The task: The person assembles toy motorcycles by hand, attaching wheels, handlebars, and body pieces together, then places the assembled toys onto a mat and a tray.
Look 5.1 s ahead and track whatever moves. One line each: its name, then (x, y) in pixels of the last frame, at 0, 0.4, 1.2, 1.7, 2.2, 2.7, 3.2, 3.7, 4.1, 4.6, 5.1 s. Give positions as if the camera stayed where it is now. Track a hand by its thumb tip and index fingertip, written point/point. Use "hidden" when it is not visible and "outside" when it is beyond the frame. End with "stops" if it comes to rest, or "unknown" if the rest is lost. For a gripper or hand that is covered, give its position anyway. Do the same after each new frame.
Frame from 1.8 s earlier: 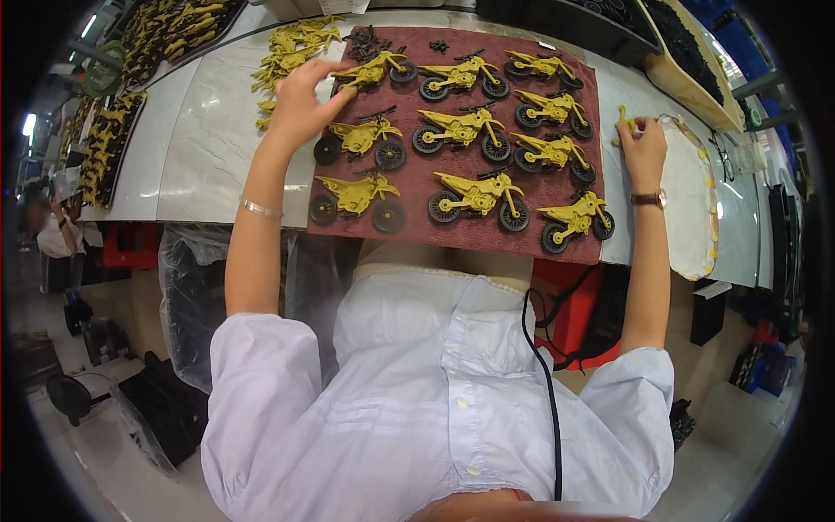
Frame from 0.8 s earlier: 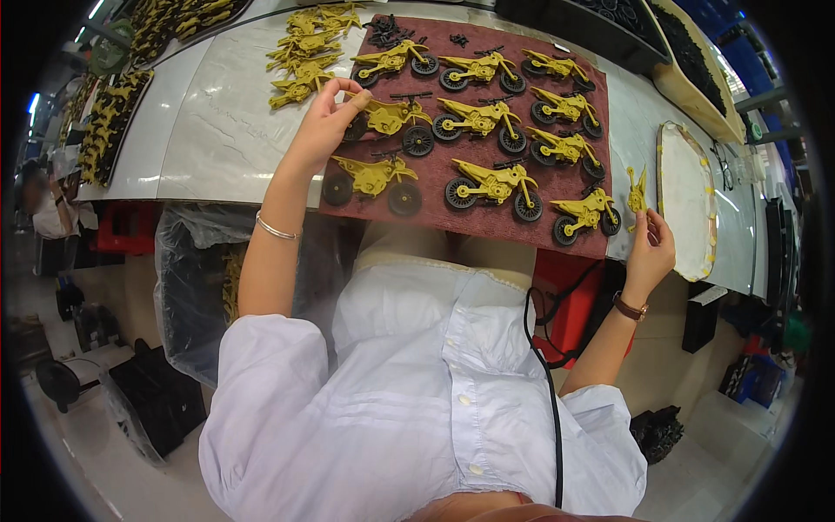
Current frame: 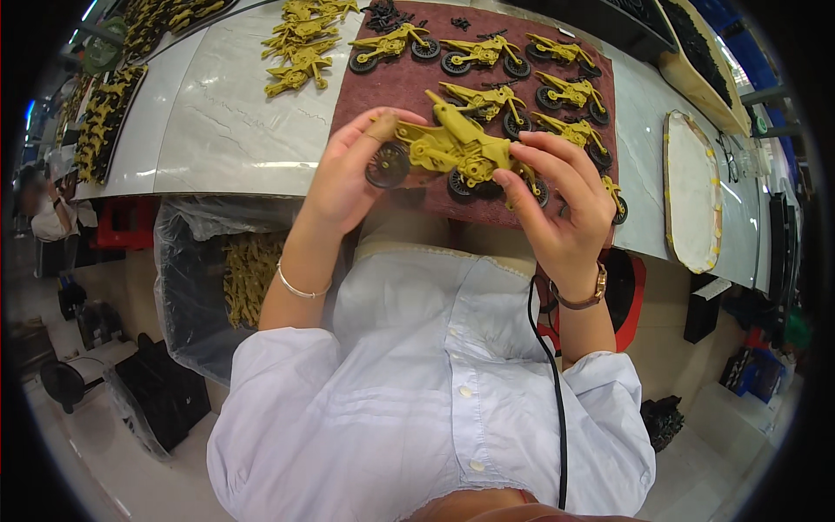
yellow toy motorcycle: (437, 154) (462, 193) (479, 205) (513, 194) (508, 199) (510, 203) (511, 208) (511, 211) (512, 213) (496, 221) (493, 223)
yellow motorcycle body shell: (471, 145) (468, 187) (481, 200) (517, 189) (511, 195) (517, 199) (519, 204) (519, 207) (519, 210) (501, 217) (490, 223)
left hand: (388, 117)/(416, 117) (408, 140)/(457, 160) (464, 203)/(472, 181) (482, 221)/(490, 194) (476, 224)/(482, 217) (482, 225)/(482, 219) (483, 236)/(487, 226) (483, 220)/(481, 200) (486, 231)/(483, 202) (485, 217)/(489, 171) (454, 199)/(458, 181)
right hand: (514, 177)/(526, 151) (509, 205)/(509, 183) (508, 226)/(522, 200) (517, 221)/(533, 177) (511, 234)/(525, 193) (506, 235)/(519, 197) (504, 233)/(508, 212) (506, 230)/(511, 213) (506, 229)/(515, 213) (491, 244)/(494, 222) (513, 242)/(521, 210)

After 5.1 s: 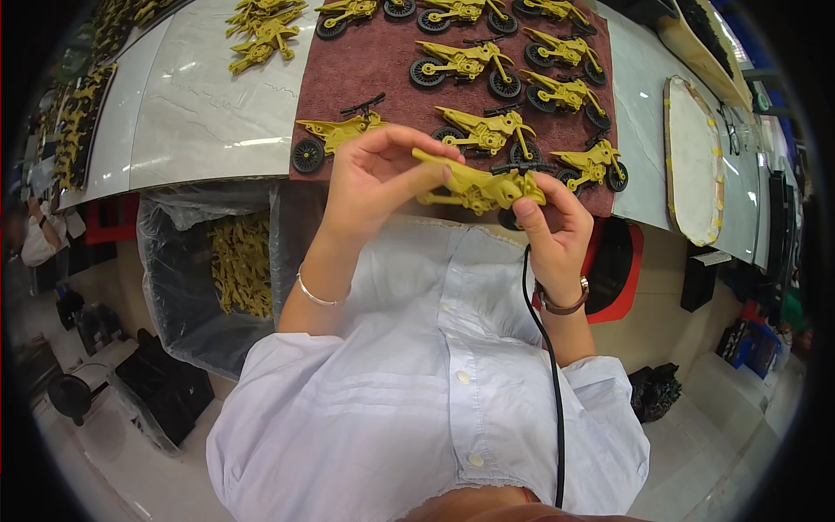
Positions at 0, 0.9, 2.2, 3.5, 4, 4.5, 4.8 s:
yellow toy motorcycle: (483, 191) (474, 209) (447, 187) (342, 55) stops
yellow motorcycle body shell: (480, 191) (474, 210) (444, 191) (342, 55) stops
yellow motorcycle body shell: hidden (264, 26) (264, 26) (272, 28) (255, 22) (366, 177) (390, 150)
left hand: (437, 167)/(441, 146) (468, 234)/(476, 195) (435, 204)/(442, 158) (268, 36)/(270, 18) (255, 35)/(249, 25) (376, 194)/(377, 177) (306, 119)/(302, 110)
right hand: (506, 213)/(514, 177) (481, 223)/(492, 196) (457, 224)/(468, 191) (485, 198)/(490, 166) (476, 186)/(491, 146) (416, 198)/(422, 147) (439, 174)/(446, 125)

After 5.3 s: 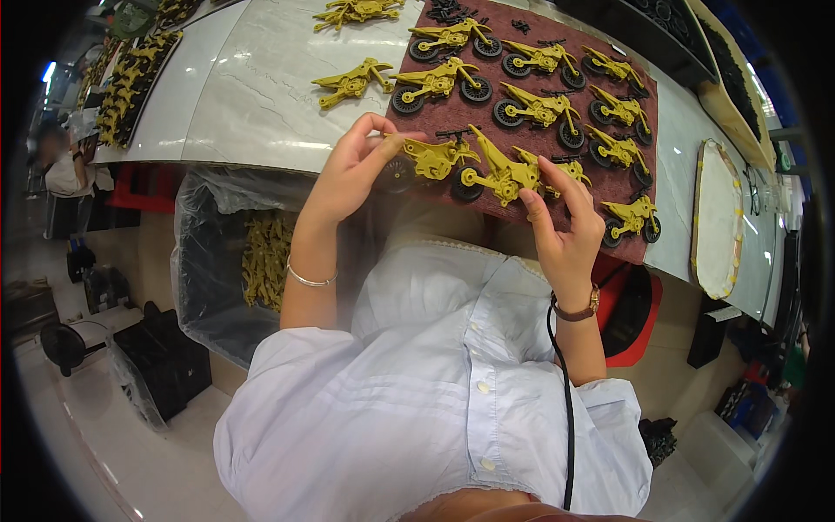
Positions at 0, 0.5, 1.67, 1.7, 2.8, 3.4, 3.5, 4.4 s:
yellow toy motorcycle: (434, 161) (439, 165) (433, 159) (434, 159) (498, 184) (499, 189) (497, 192) (533, 218)
yellow motorcycle body shell: (505, 174) (436, 166) (430, 160) (430, 160) (500, 182) (502, 187) (499, 189) (528, 225)
left hand: (402, 140)/(402, 135) (375, 135)/(410, 140) (403, 148)/(418, 141) (411, 152)/(418, 142) (474, 205)/(479, 181) (473, 198)/(480, 187) (467, 185)/(471, 168) (501, 245)/(503, 220)
right hand: (528, 197)/(545, 164) (469, 182)/(480, 150) (458, 172)/(463, 140) (458, 173)/(464, 140) (533, 192)/(531, 175) (522, 216)/(523, 191) (523, 217)/(522, 192) (543, 234)/(534, 190)

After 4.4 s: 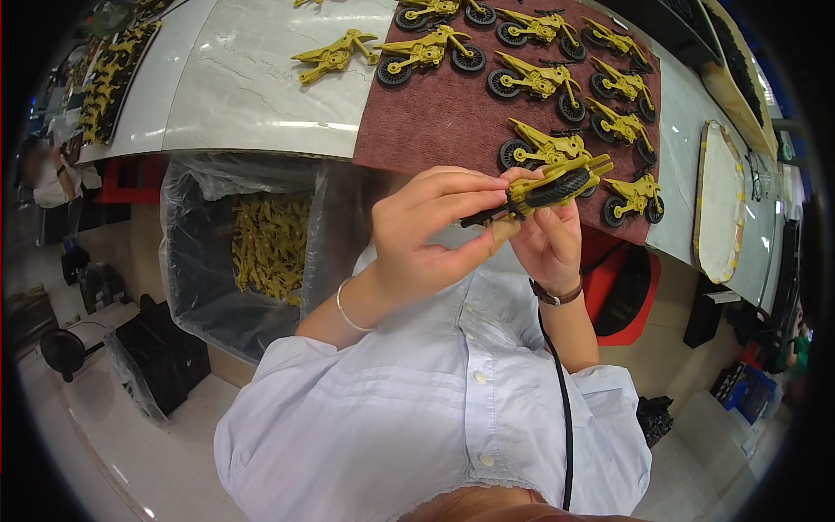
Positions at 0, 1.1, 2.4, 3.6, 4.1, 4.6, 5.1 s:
yellow toy motorcycle: (532, 196) (525, 221) (501, 208) (500, 201) (483, 204) (490, 203) (482, 208)
yellow motorcycle body shell: (530, 206) (527, 230) (499, 212) (497, 206) (480, 208) (488, 207) (480, 212)
left hand: (498, 226)/(501, 200) (504, 245)/(505, 210) (487, 229)/(491, 183) (500, 231)/(508, 187) (483, 238)/(492, 187) (493, 254)/(490, 187) (503, 247)/(496, 190)
right hand: (543, 213)/(533, 165) (543, 242)/(547, 192) (518, 239)/(534, 198) (537, 222)/(545, 185) (495, 244)/(517, 192) (497, 234)/(519, 191) (498, 236)/(516, 199)

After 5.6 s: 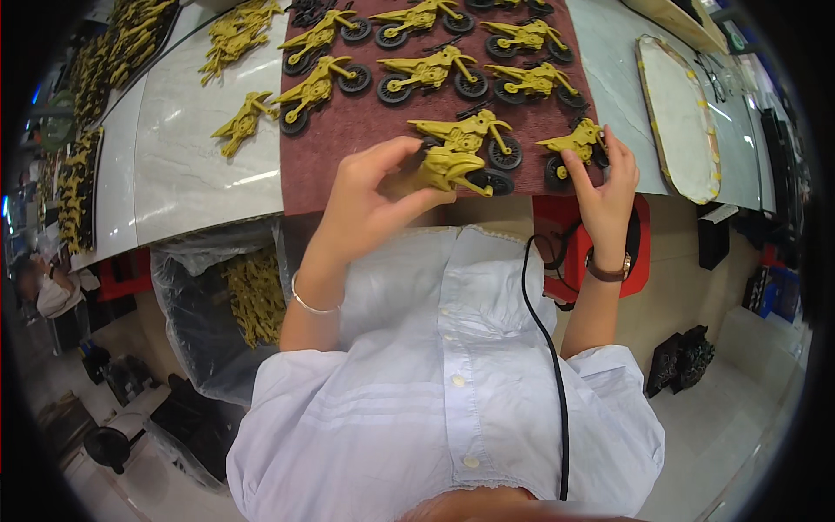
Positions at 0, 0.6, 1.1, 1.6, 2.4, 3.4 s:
yellow toy motorcycle: (447, 167) (460, 161) (441, 114) (447, 124) (681, 93) (684, 117)
yellow motorcycle body shell: (445, 171) (460, 164) (441, 117) (446, 127) (681, 94) (684, 117)
yellow toy motorcycle: (577, 145) (592, 128) (551, 98) (696, 72) (723, 88) (723, 88)
yellow toy motorcycle: (465, 133) (461, 140) (442, 92) (452, 104) (686, 88) (690, 109)
yellow toy motorcycle: (535, 81) (535, 81) (531, 86) (686, 61) (696, 62) (697, 72)
yellow toy motorcycle: (431, 70) (431, 70) (435, 68) (453, 79) (687, 78) (692, 98)
left hand: (440, 200)/(432, 162) (458, 194)/(437, 143) (438, 140)/(412, 57) (451, 152)/(431, 81) (680, 109)/(669, 65) (673, 57)/(681, 54)
right hand: (570, 156)/(605, 132) (581, 146)/(594, 117) (543, 126)/(558, 61) (692, 92)/(695, 66) (701, 148)/(719, 138) (695, 138)/(707, 133)

